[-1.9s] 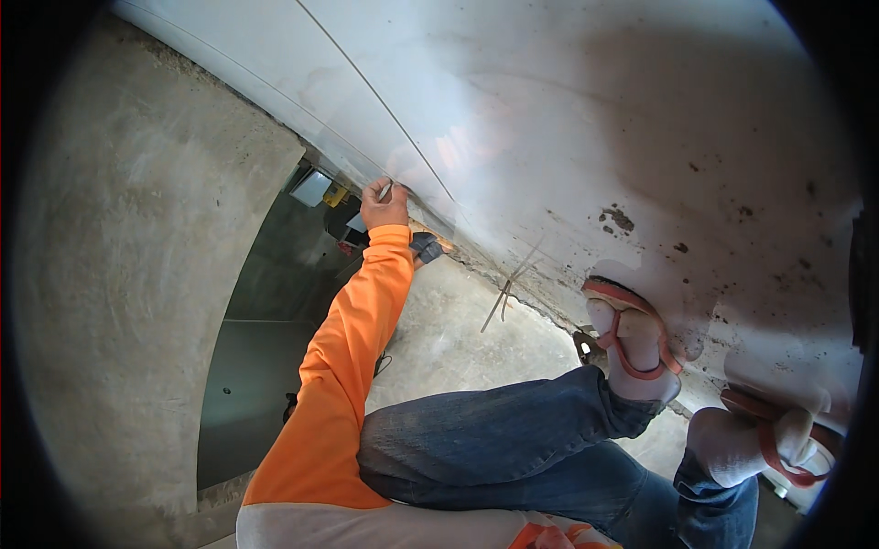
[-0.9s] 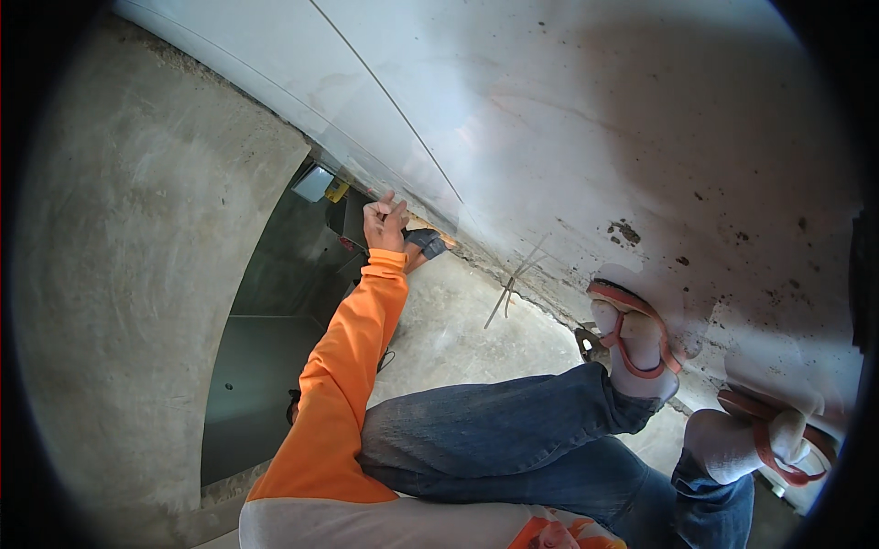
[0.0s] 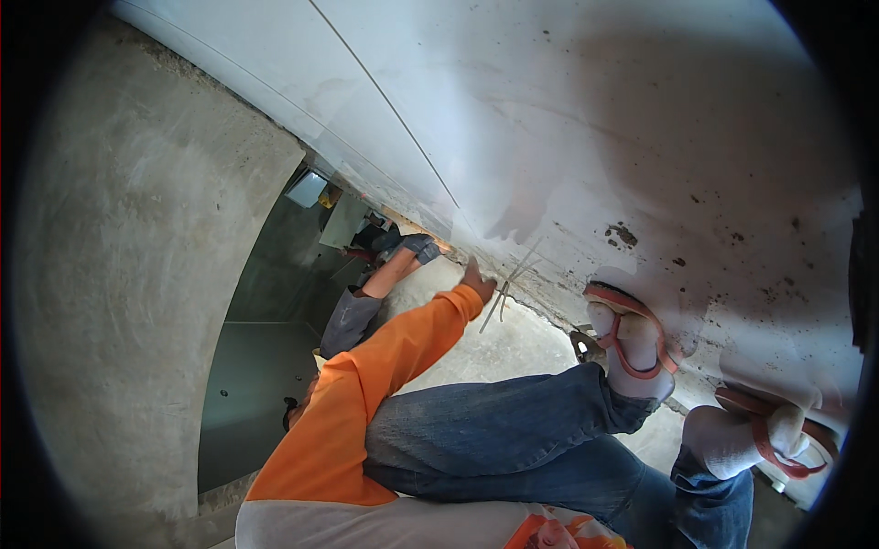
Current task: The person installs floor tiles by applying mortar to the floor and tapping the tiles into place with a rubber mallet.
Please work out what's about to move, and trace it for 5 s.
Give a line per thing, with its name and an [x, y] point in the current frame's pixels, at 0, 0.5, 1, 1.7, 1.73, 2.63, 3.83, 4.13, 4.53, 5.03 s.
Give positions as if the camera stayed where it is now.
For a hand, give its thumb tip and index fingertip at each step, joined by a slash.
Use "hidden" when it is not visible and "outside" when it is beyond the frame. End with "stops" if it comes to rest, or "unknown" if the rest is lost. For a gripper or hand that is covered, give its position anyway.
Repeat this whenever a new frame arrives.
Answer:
left hand: [487, 282]/[478, 258] [470, 303]/[468, 303] [429, 222]/[421, 212] [434, 215]/[422, 209] [433, 214]/[421, 209] [428, 214]/[419, 210] [385, 178]/[370, 171] [396, 186]/[385, 181] [396, 186]/[389, 184] [391, 188]/[383, 188]
right hand: [795, 423]/[797, 370] [789, 424]/[789, 375] [787, 420]/[783, 375] [799, 408]/[791, 367] [799, 407]/[791, 366] [798, 403]/[794, 366] [796, 414]/[795, 371] [796, 418]/[793, 371] [793, 416]/[789, 369] [797, 410]/[792, 365]

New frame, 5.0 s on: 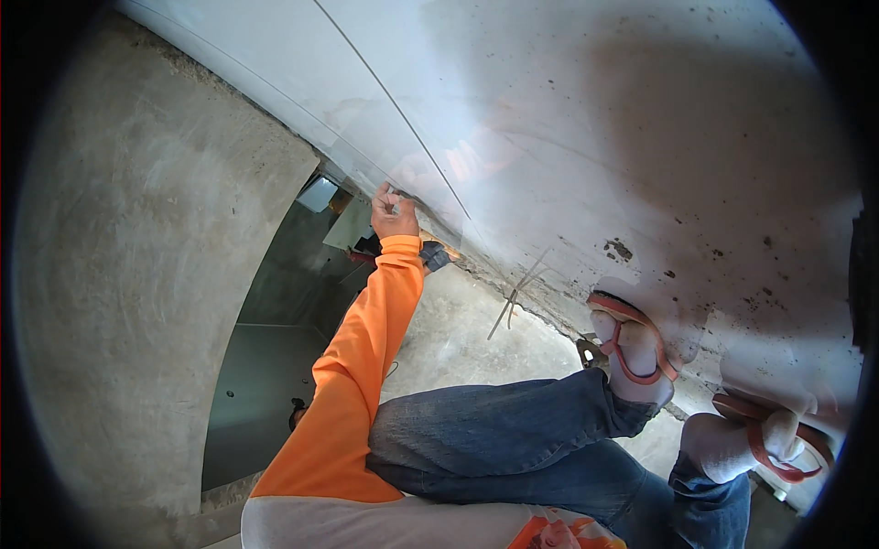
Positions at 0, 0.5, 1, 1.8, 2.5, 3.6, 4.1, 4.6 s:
left hand: [404, 197]/[397, 197] [405, 203]/[382, 182] [404, 207]/[383, 175] [406, 208]/[383, 178] [400, 205]/[379, 175] [392, 196]/[383, 196] [390, 199]/[379, 185] [429, 219]/[411, 196]
right hand: [792, 416]/[788, 372] [794, 413]/[789, 370] [795, 411]/[792, 368] [793, 415]/[789, 374] [790, 408]/[788, 373] [792, 405]/[789, 374] [788, 416]/[792, 381] [782, 397]/[783, 370]

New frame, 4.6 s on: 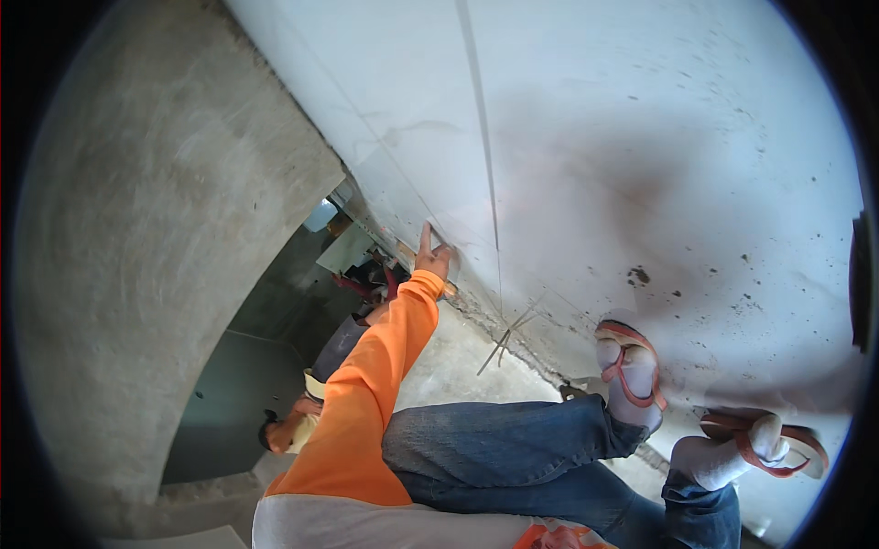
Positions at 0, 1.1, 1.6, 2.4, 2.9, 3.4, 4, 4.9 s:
rubber mallet with wooden handle: hidden hidden hidden hidden hidden [204, 18] outside hidden
left hand: [443, 250]/[428, 226] [364, 87]/[348, 102] [361, 100]/[358, 127] [396, 134]/[380, 139] [344, 93]/[341, 117] [345, 95]/[341, 117] [346, 98]/[345, 117] [381, 112]/[370, 126]

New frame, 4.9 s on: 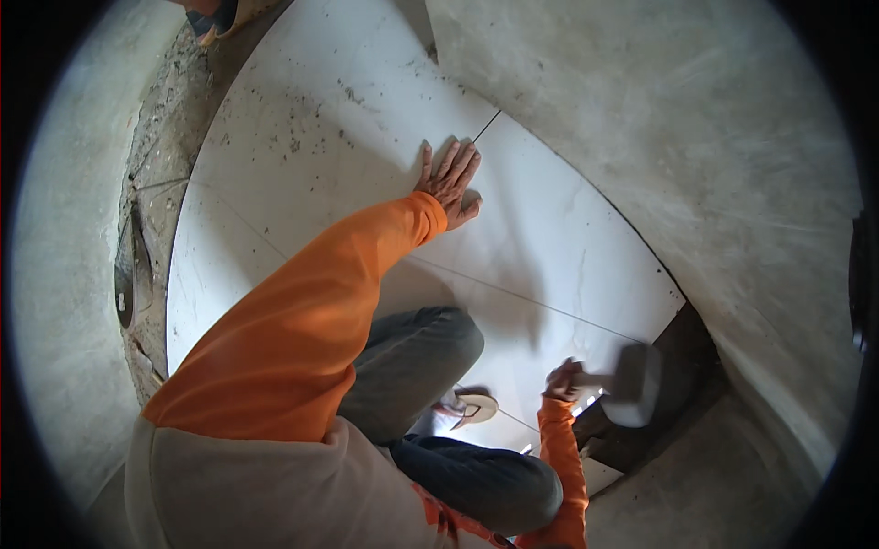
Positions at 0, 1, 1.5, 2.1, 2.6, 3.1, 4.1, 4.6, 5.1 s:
rubber mallet with wooden handle: [615, 383] [599, 321] [599, 295] [600, 305] [596, 307] [622, 328] [614, 388] [598, 367] [601, 362]
left hand: [478, 198]/[476, 152] [500, 175]/[495, 132] [447, 225]/[448, 182] [397, 296]/[400, 265] [401, 295]/[400, 262] [496, 198]/[479, 155] [511, 185]/[490, 139] [509, 186]/[488, 142] [514, 181]/[492, 132]
right hand: [576, 365]/[571, 374] [568, 355]/[564, 367] [565, 345]/[565, 356] [563, 347]/[562, 359] [556, 347]/[554, 360] [569, 370]/[559, 380] [549, 387]/[545, 396] [542, 378]/[537, 386] [553, 371]/[545, 380]

